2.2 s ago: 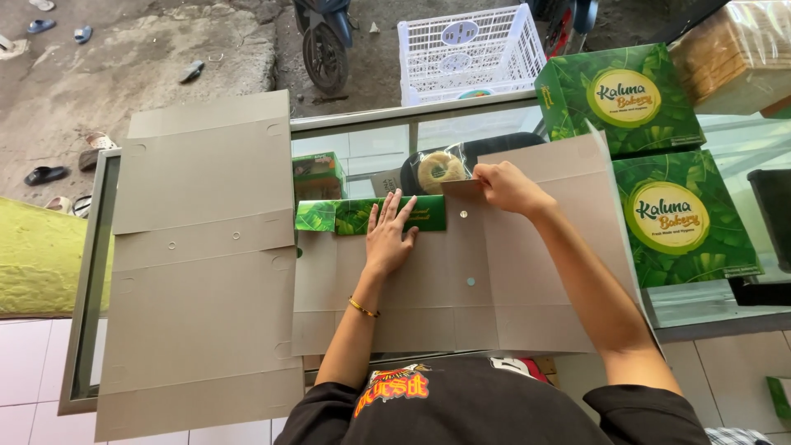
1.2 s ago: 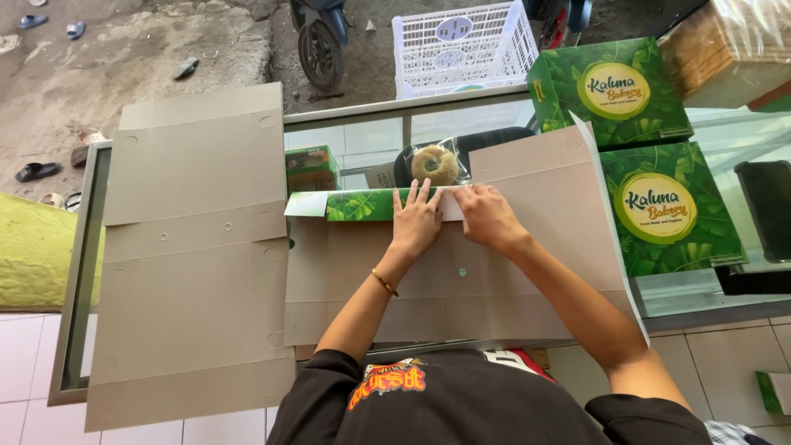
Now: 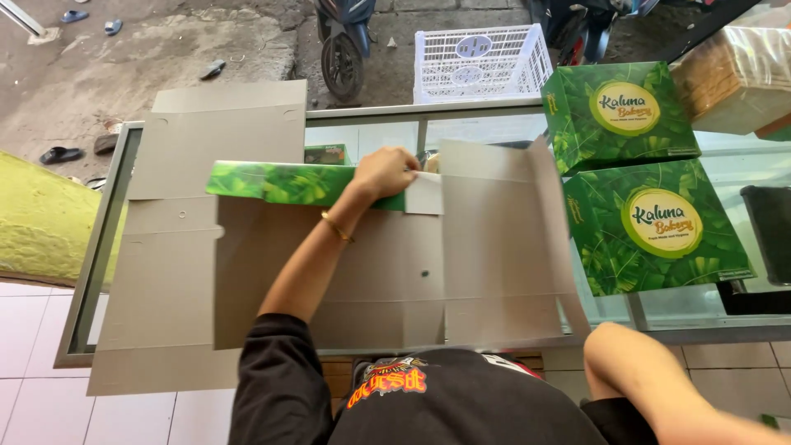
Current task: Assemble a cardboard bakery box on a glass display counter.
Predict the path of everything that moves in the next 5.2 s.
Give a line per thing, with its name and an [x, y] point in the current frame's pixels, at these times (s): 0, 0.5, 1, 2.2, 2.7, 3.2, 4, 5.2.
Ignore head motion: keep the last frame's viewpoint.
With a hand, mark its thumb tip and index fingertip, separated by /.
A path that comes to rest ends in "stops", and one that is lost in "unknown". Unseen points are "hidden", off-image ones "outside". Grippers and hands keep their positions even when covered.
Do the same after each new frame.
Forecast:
green-printed cardboard bakery box with gray interior: [418, 247] [341, 252] [340, 256] [353, 269] [346, 276] [343, 279] [350, 278] [344, 260]
left hand: [412, 175]/[418, 173] [378, 183]/[357, 150] [398, 199]/[369, 147] [387, 182]/[388, 178] [398, 222]/[395, 197] [432, 238]/[397, 206] [427, 234]/[403, 198] [429, 226]/[415, 187]
right hand: [579, 231]/[607, 208] [611, 275]/[649, 234] [581, 360]/[628, 296] [446, 190]/[451, 167] [465, 188]/[449, 181] [441, 206]/[429, 186] [431, 213]/[412, 195] [489, 196]/[470, 183]

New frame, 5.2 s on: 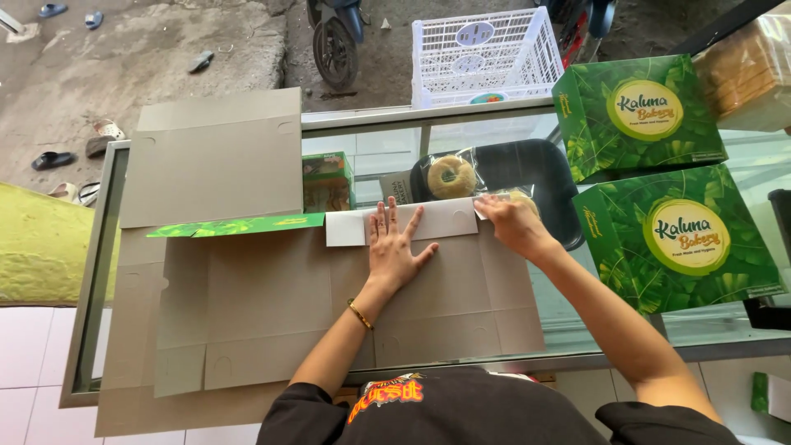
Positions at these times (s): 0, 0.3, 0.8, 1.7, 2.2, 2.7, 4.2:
green-printed cardboard bakery box with gray interior: [350, 282] [352, 282] [347, 242] [421, 207] [424, 207] [426, 202] [432, 199]
left hand: [436, 245]/[421, 205] [436, 247]/[423, 207] [449, 243]/[456, 202] [369, 342]/[333, 318] [384, 341]/[372, 320] [452, 374]/[402, 327] [412, 330]/[402, 355]
right hand: [498, 213]/[479, 199] [498, 216]/[480, 203] [507, 262]/[507, 236] [498, 321]/[503, 305] [490, 332]/[496, 315] [480, 337]/[493, 318] [515, 323]/[514, 307]

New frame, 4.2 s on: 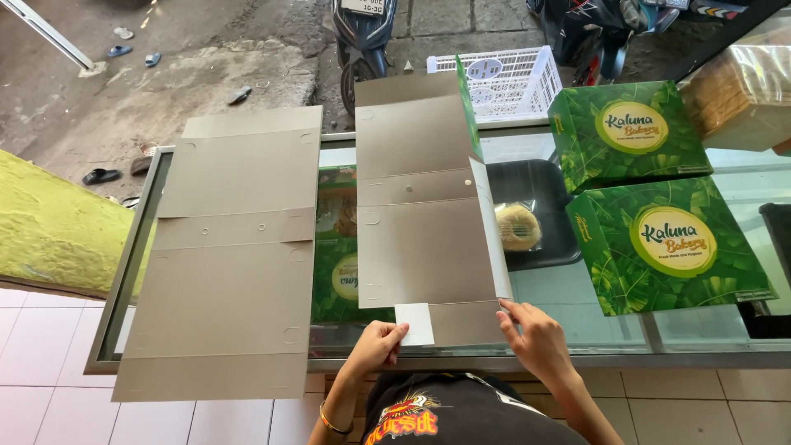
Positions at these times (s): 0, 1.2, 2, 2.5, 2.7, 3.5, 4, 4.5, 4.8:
left hand: [406, 323]/[396, 347] [420, 301]/[433, 318] [340, 237]/[378, 222] [402, 224]/[387, 211] [426, 228]/[400, 215] [443, 230]/[406, 216] [412, 252]/[406, 214] [411, 258]/[407, 212] [410, 257]/[403, 223]
right hand: [502, 314]/[502, 300] [458, 321]/[447, 310] [451, 330]/[434, 314] [434, 313]/[432, 276] stops

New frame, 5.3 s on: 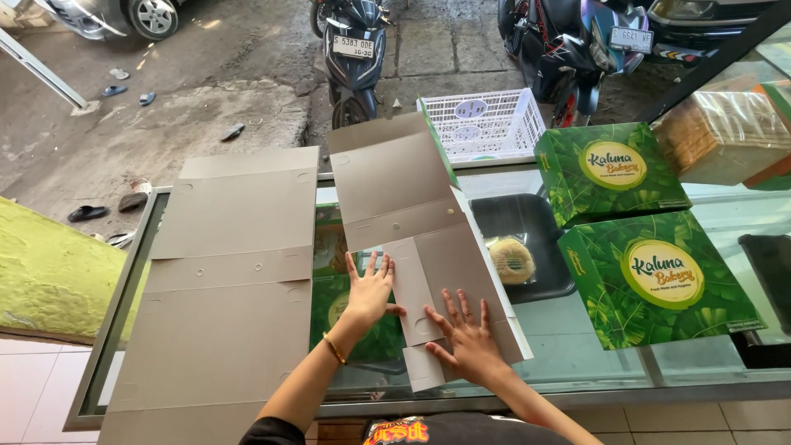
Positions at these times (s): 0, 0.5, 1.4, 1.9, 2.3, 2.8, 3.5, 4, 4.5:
green-printed cardboard bakery box with gray interior: [420, 231] [420, 231] [419, 246] [417, 247] [419, 248] [427, 241] [400, 265] [391, 272] [382, 269]
left hand: [404, 316]/[390, 258] [402, 321]/[388, 261] [422, 286]/[391, 257] [423, 290]/[393, 261] [419, 287]/[392, 258] [358, 275]/[339, 261] [361, 266]/[364, 285] [346, 269]/[352, 292] [297, 283]/[323, 258]
right hand: [427, 347]/[426, 308] [427, 346]/[426, 307] [423, 371]/[431, 326] [425, 374]/[435, 331] [422, 356]/[432, 343] [463, 326]/[458, 335] [454, 369]/[453, 375] [439, 374]/[444, 377] [461, 364]/[468, 367]

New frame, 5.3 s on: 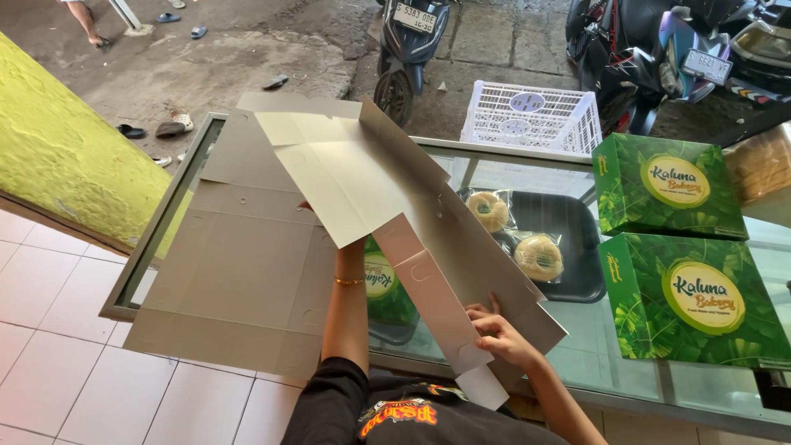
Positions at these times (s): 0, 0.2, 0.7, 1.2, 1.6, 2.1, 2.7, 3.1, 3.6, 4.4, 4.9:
green-printed cardboard bakery box with gray interior: [420, 229] [419, 224] [425, 229] [439, 227] [440, 232] [441, 231] [441, 241] [447, 250] [453, 250] stops
left hand: [349, 210]/[373, 193] [338, 219]/[364, 201] [343, 186]/[372, 169] [355, 185]/[378, 176] [370, 179]/[378, 178] [371, 184]/[380, 185] [364, 163]/[363, 167] [370, 175]/[355, 188] [395, 206]/[374, 179] [394, 215]/[372, 177] [394, 206]/[372, 171]
right hand: [479, 345]/[474, 346] [477, 337]/[468, 337] [391, 208]/[379, 184] [388, 213]/[377, 193] [398, 218]/[397, 190] [405, 203]/[403, 196] [402, 216]/[397, 219] [397, 224]/[399, 203] [394, 231]/[400, 204] [391, 238]/[406, 195] [388, 246]/[405, 197]

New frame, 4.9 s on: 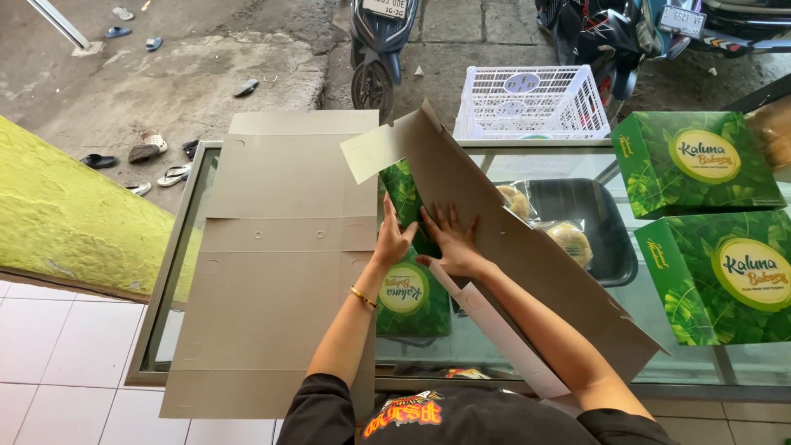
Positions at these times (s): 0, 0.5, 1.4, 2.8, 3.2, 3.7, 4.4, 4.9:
green-printed cardboard bakery box with gray interior: [484, 253] [481, 257] [480, 262] [499, 194] [502, 194] stops
left hand: [415, 220]/[387, 186] [338, 193]/[356, 198] [333, 192]/[343, 212] [445, 269]/[437, 272] [446, 271]/[449, 276] [459, 299]/[456, 302] [458, 301]/[455, 306] [461, 294]/[460, 299]
right hand: [415, 263]/[425, 209] [417, 283]/[417, 232] [413, 284]/[412, 236] [457, 347]/[498, 279] [452, 335]/[470, 308] [472, 310]/[481, 306] [471, 315]/[476, 305] [471, 312]/[475, 299]

